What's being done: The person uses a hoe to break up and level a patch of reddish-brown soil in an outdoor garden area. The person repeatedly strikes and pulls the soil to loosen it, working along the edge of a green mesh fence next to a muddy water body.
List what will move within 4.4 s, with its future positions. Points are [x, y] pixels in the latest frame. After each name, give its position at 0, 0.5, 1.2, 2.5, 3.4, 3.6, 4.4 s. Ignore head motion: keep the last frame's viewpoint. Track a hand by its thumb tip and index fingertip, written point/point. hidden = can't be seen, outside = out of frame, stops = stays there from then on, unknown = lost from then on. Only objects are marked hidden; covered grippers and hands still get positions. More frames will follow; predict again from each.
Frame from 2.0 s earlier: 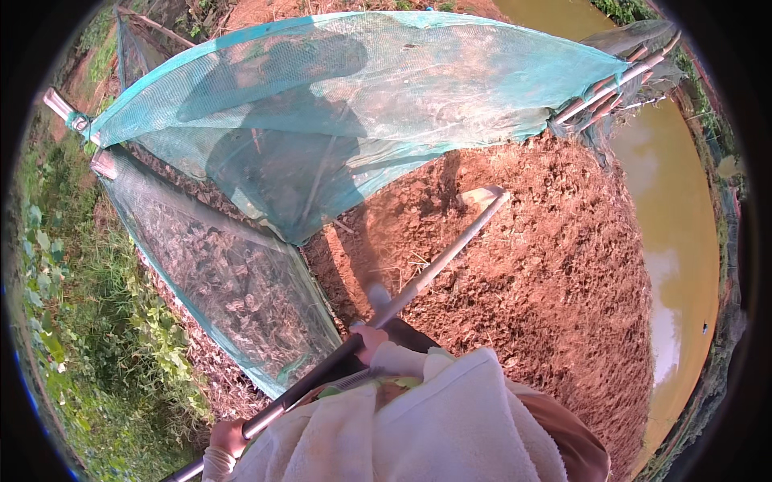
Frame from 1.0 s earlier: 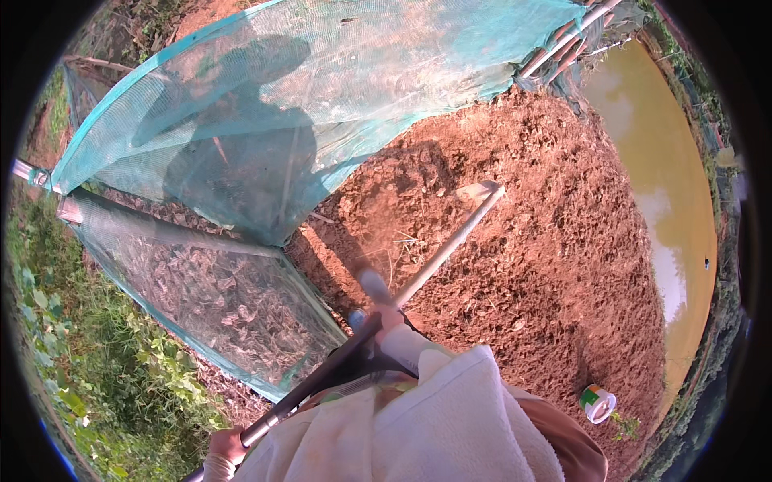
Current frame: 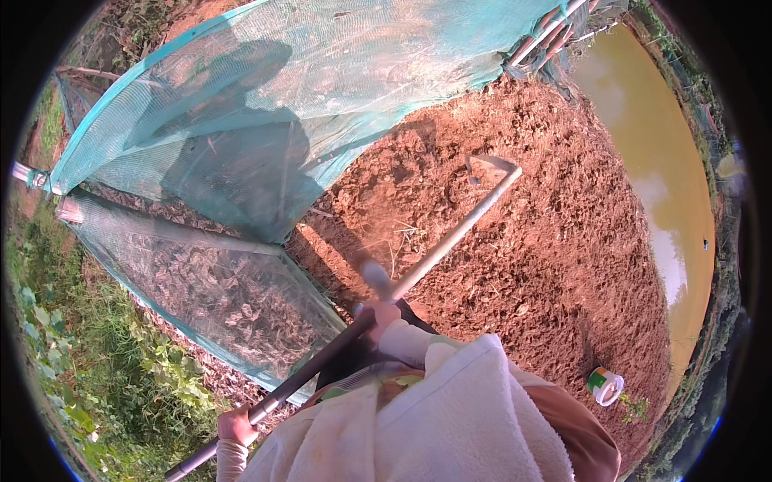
long-handled hoe: [397, 292] [410, 274] [436, 241] [387, 251] [372, 255] [366, 265] [346, 292]
left hand: [256, 420]/[250, 415] [301, 410]/[287, 400] [320, 356]/[314, 345] [274, 421]/[266, 416] [267, 428]/[263, 423] [271, 433]/[264, 430] [295, 462]/[290, 459]
right hand: [368, 300]/[368, 301] [394, 268]/[397, 275] [440, 222]/[438, 222] [373, 254]/[377, 258] [350, 264]/[354, 269] [341, 278]/[345, 280] [327, 307]/[332, 306]

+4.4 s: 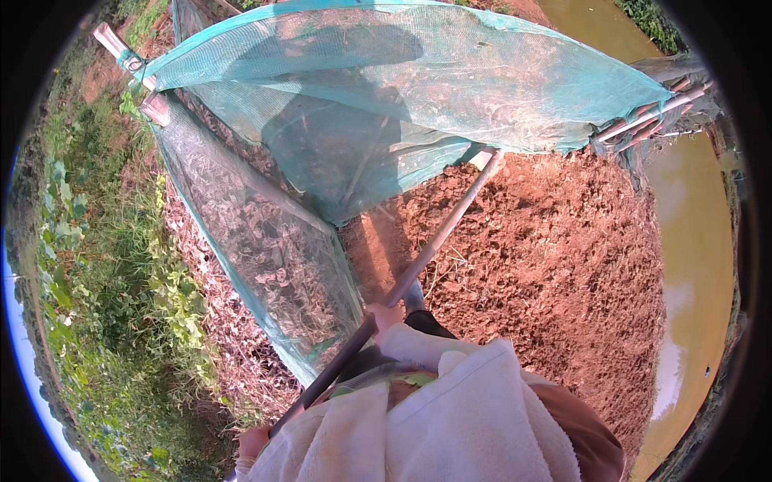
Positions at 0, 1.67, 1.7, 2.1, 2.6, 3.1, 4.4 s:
long-handled hoe: [393, 296] [422, 301] [434, 295] [438, 293] [436, 297] [414, 284] [457, 277]
left hand: [277, 435]/[273, 430] [308, 408]/[301, 408] [310, 405]/[303, 405] [343, 389]/[332, 383] [288, 402]/[287, 398] [319, 390]/[314, 385] [344, 365]/[341, 363]
right hand: [371, 304]/[375, 305] [401, 302]/[401, 305] [411, 295]/[411, 298] [450, 264]/[454, 270] [412, 298]/[414, 301] [423, 255]/[428, 258] [472, 246]/[475, 251]

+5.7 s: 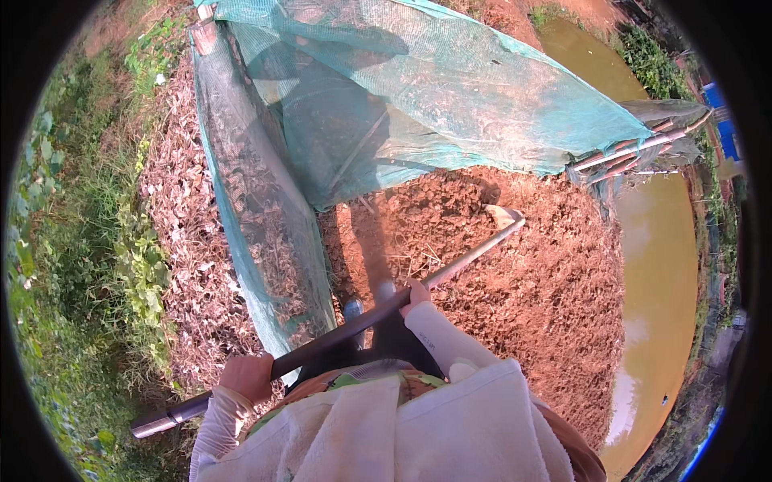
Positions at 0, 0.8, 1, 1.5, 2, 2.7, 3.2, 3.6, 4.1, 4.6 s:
long-handled hoe: [401, 299] [425, 312] [440, 322] [457, 337] [463, 334] [450, 365] [436, 393] [454, 389] [444, 385] [418, 366]
left hand: [266, 380]/[265, 371] [327, 391]/[320, 386] [347, 413]/[340, 408] [375, 440]/[370, 436] [385, 435]/[378, 431] [368, 459]/[363, 455] outside outside outside outside
right hand: [407, 277]/[406, 281] [433, 274]/[432, 279] [439, 282]/[437, 286] [449, 292]/[448, 295] [455, 287]/[454, 293] [444, 321]/[442, 322] [397, 365]/[386, 373] [424, 354]/[421, 354] [416, 377]/[416, 378] [401, 377]/[405, 375]

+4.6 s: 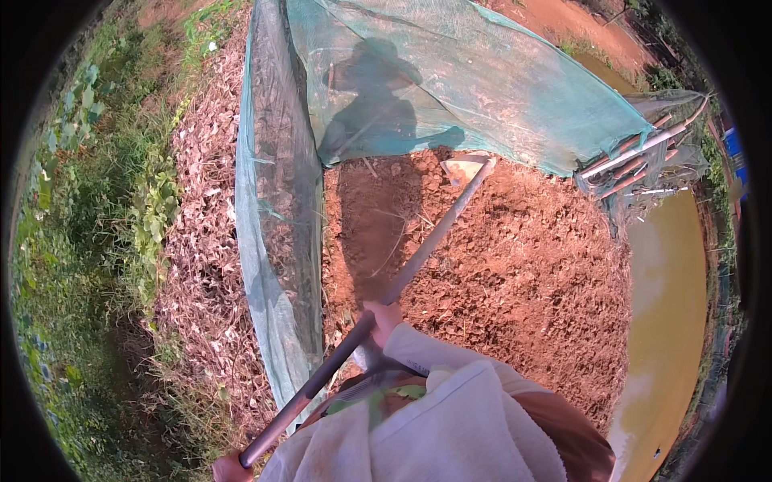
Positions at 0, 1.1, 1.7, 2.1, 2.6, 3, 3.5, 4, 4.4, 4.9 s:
long-handled hoe: [391, 294] [394, 327] [387, 298] [407, 275] [460, 257] [420, 301] [466, 265] [413, 301] [457, 266] [404, 304]
left hand: [251, 456]/[242, 455] [279, 481]/[275, 474] [292, 469]/[284, 464] [280, 459]/[274, 455] [372, 359]/[361, 346] [246, 404]/[244, 397] [364, 334]/[360, 324] [246, 378]/[245, 369] [359, 330]/[356, 323] [245, 377]/[245, 367]
right hand: [369, 300]/[374, 301] [398, 302]/[402, 306] [388, 266]/[393, 272] [392, 274]/[395, 279] [476, 226]/[478, 230] [394, 302]/[395, 304] [481, 241]/[483, 247] [384, 303]/[384, 306] [470, 250]/[471, 257] [379, 302]/[379, 306]

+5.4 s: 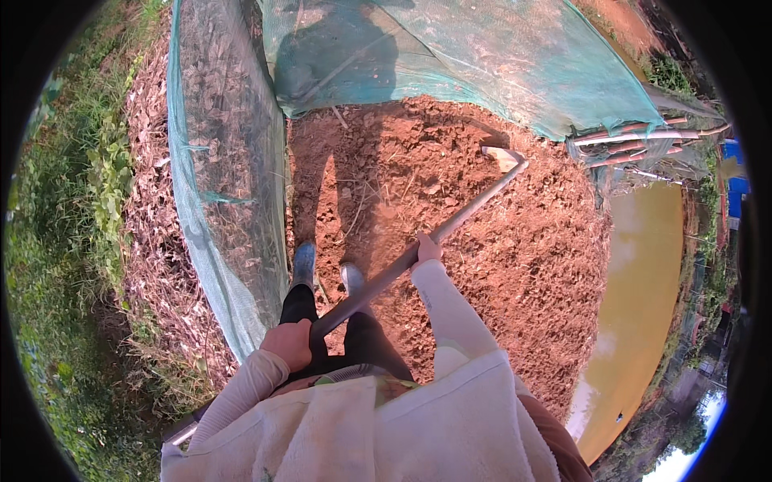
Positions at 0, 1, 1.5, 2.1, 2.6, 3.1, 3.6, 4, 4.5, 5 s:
long-handled hoe: [407, 259] [416, 282] [402, 303] [384, 299] [435, 286] [373, 293] [430, 272] [323, 331] [412, 262] [353, 312]
left hand: [305, 346]/[304, 337] [269, 380]/[266, 372] [225, 368]/[223, 364] [182, 394]/[182, 386] [282, 349]/[278, 338] [196, 399]/[192, 394] [308, 369]/[298, 356] [198, 422]/[197, 414] [277, 346]/[276, 336] [217, 394]/[218, 386]
right hand: [422, 234]/[423, 239] [437, 253]/[438, 261] [410, 284]/[409, 287] [360, 290]/[362, 294] [456, 261]/[455, 267] [347, 290]/[345, 292] [445, 241]/[447, 246] [358, 280]/[355, 288] [458, 212]/[456, 221] [391, 264]/[391, 272]

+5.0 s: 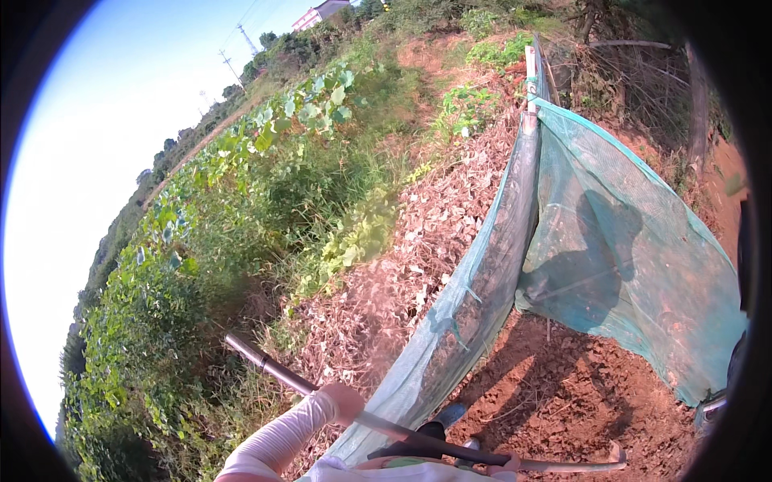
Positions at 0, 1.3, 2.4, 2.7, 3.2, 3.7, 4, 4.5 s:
long-handled hoe: [473, 455] [516, 473] [559, 474] [507, 460] [519, 465] [484, 464] [490, 466] [519, 453]
left hand: [348, 420]/[352, 418] [384, 425]/[389, 420] [437, 445]/[440, 441] [390, 439]/[392, 434] [396, 438]/[398, 433] [331, 425]/[334, 421] [367, 435]/[370, 431] [407, 455]/[408, 450]
right hand: [513, 449]/[509, 454] [533, 468]/[531, 470] [581, 465]/[579, 469] [524, 453]/[521, 459] [536, 458]/[534, 461] [472, 452]/[471, 453] [499, 459]/[498, 460] [537, 442]/[534, 447]

